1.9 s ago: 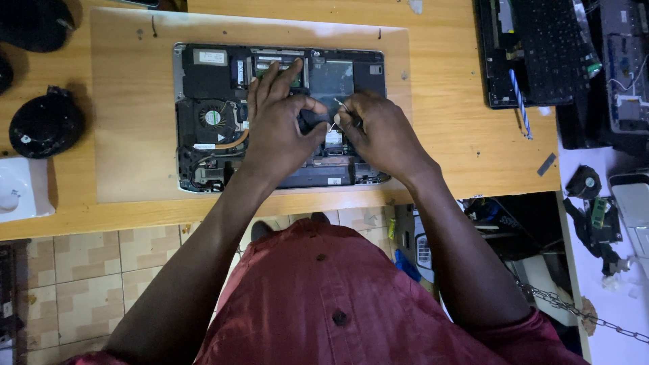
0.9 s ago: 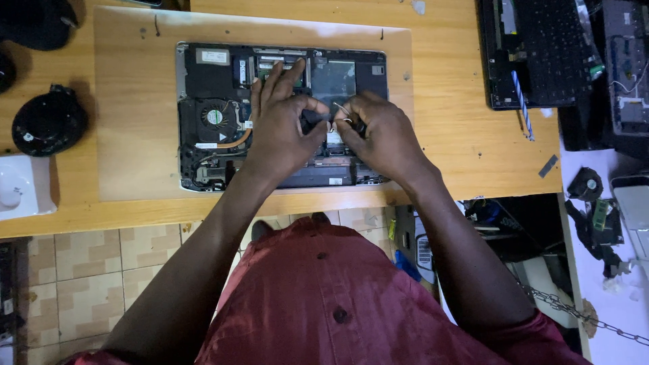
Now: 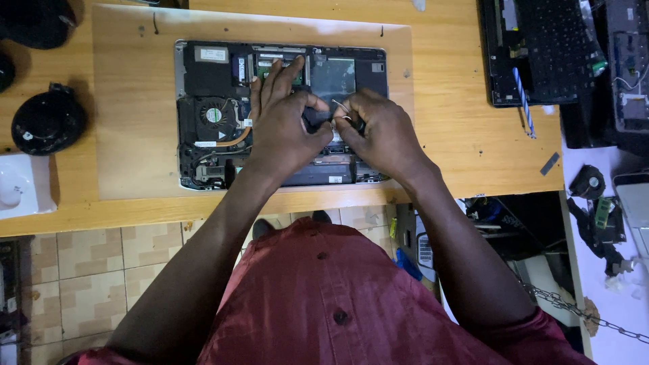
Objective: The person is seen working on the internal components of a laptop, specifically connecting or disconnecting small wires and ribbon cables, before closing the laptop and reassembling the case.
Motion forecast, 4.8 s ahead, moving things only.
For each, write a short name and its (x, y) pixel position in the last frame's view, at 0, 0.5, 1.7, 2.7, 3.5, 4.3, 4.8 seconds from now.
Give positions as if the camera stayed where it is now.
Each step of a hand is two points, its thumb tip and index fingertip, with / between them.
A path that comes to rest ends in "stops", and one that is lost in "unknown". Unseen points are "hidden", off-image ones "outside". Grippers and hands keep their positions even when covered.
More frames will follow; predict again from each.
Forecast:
yellow screwdriver with black cap: hidden hidden (356, 120) (375, 119) (365, 122) stops
right hand: (339, 122)/(341, 124) (340, 121)/(341, 122) (336, 120)/(338, 121) (351, 116)/(350, 107) (339, 124)/(339, 127) stops

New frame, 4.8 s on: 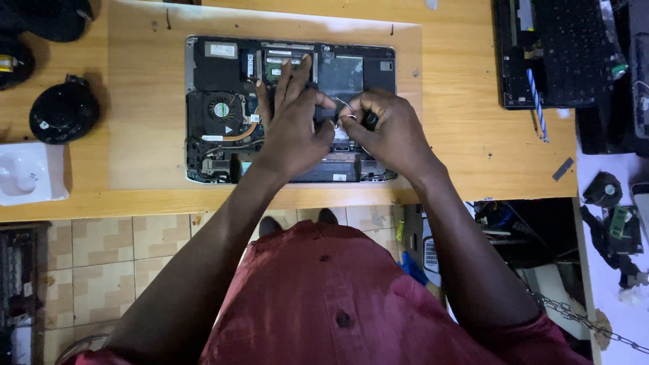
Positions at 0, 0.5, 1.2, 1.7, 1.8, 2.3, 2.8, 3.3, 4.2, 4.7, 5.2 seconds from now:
yellow screwdriver with black cap: (370, 120) (382, 120) (389, 124) (383, 126) (382, 125) (380, 127) (376, 124) (378, 120) (366, 122) (373, 130) (373, 130)
thin white antenna wire: (350, 117) (349, 117) (350, 120) (353, 118) (351, 118) (352, 120) (350, 119) (349, 121) (343, 118) (355, 136) (352, 135)
left hand: (328, 129)/(332, 115) (337, 116)/(338, 102) (334, 115)/(336, 110) (341, 128)/(344, 119) (343, 133)/(338, 118) (346, 126)/(344, 110) (346, 134)/(341, 114) (348, 134)/(336, 124) (343, 139)/(339, 135) (345, 135)/(340, 128) (334, 135)/(342, 128)
right hand: (342, 120)/(343, 120) (356, 116)/(352, 111) (368, 118)/(359, 105) (358, 121)/(354, 106) (360, 122)/(354, 108) (356, 124)/(351, 108) (353, 118)/(351, 109) (352, 118)/(347, 115) (350, 119)/(346, 115) (351, 126)/(342, 121) (350, 124)/(345, 119)

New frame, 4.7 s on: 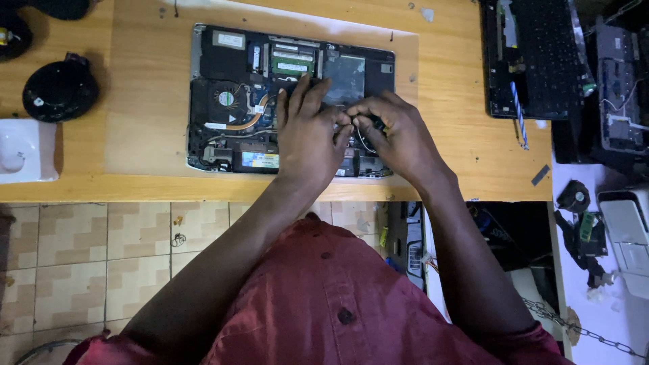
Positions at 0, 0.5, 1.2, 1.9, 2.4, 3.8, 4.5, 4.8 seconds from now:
yellow screwdriver with black cap: (377, 124) (376, 124) (382, 141) hidden hidden (395, 132) (399, 137) (389, 141)
thin white antenna wire: (358, 130) (356, 128) (354, 120) (351, 118) (349, 115) (354, 127) stops
left hand: (347, 130)/(343, 122) (338, 129)/(345, 122) (347, 112)/(346, 107) (347, 113)/(344, 114) (346, 113)/(342, 114) (347, 115)/(347, 113) (345, 114)/(343, 115) (346, 116)/(343, 118)
right hand: (356, 119)/(348, 113) (354, 118)/(350, 113) (365, 132)/(356, 124) (359, 138)/(347, 124) (358, 134)/(346, 122) (390, 129)/(394, 127) (390, 127)/(379, 126) (378, 134)/(371, 129)

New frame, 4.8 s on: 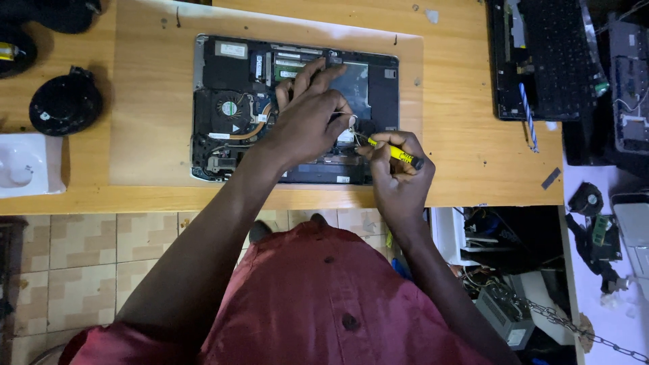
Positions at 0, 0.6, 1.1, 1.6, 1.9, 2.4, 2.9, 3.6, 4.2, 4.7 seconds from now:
yellow screwdriver with black cap: (392, 151) (389, 152) (389, 153) (391, 151) (391, 151) (392, 153) (390, 151) (390, 150) (392, 144) (388, 132)
right hand: (382, 144)/(375, 139) (376, 145)/(368, 139) (376, 144)/(367, 140) (379, 143)/(368, 139) (379, 143)/(369, 139) (378, 143)/(369, 141) (378, 142)/(367, 140) (379, 143)/(370, 139) (381, 137)/(372, 135) (370, 129)/(361, 127)

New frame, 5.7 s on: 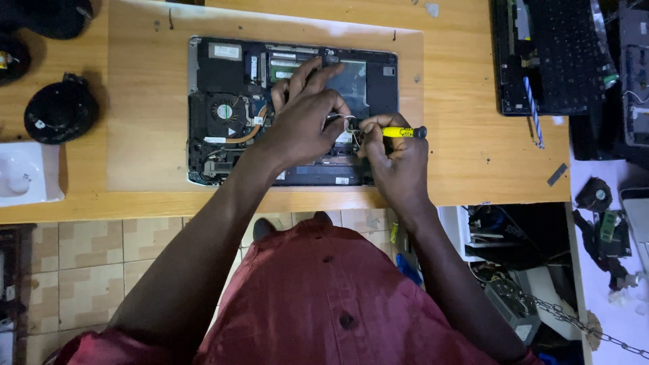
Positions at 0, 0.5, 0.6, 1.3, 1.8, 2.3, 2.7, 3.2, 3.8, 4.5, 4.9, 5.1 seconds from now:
yellow screwdriver with black cap: (393, 132) (393, 130) (392, 129) (391, 138) (425, 137) (399, 135) (392, 144) (389, 141) (392, 144) (370, 121) stops
thin white antenna wire: (354, 134) (353, 133) (353, 133) (354, 135) (356, 133) (354, 126) (347, 119) (344, 120) (345, 123) (346, 120) (344, 125) (348, 126)
left hand: (342, 127)/(343, 125) (344, 128)/(344, 125) (342, 127)/(343, 126) (345, 126)/(346, 121) (347, 119)/(351, 116) (345, 123)/(353, 119) (357, 134)/(353, 120) (353, 134)/(354, 119) (353, 141)/(352, 129) (340, 147)/(345, 119) (339, 143)/(348, 124) (335, 130)/(348, 121)
right hand: (373, 125)/(362, 128) (373, 126)/(361, 126) (372, 125)/(361, 127) (370, 133)/(358, 133) (405, 137)/(387, 138) (379, 138)/(379, 143) (373, 151)/(377, 150) (373, 148)/(375, 143) (367, 158)/(374, 150) (355, 131)/(359, 126) (354, 132)/(360, 123) (357, 127)/(361, 124)

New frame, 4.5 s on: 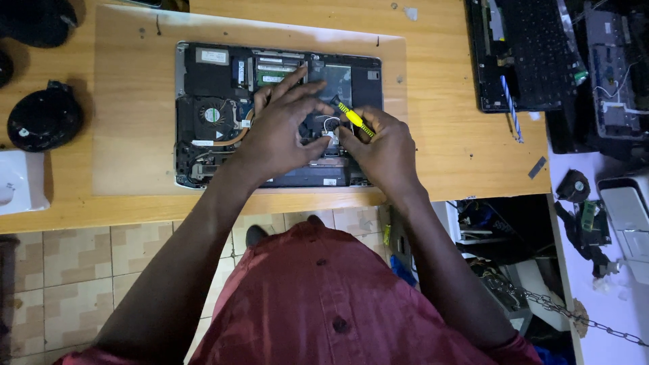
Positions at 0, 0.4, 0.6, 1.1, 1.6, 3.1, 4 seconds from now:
yellow screwdriver with black cap: (355, 119) (352, 118) (352, 120) (348, 123) (350, 126) (353, 125) (384, 119)
left hand: (327, 145)/(331, 117) (326, 141)/(334, 122) (322, 128)/(334, 119) (321, 131)/(327, 126) (326, 134)/(325, 129) (336, 119)/(324, 117) (318, 140)/(333, 133)
right hand: (341, 129)/(345, 124) (341, 129)/(346, 121) (343, 125)/(346, 122) (346, 132)/(344, 119) (349, 135)/(349, 132) (348, 135)/(349, 137) (370, 126)/(359, 118)

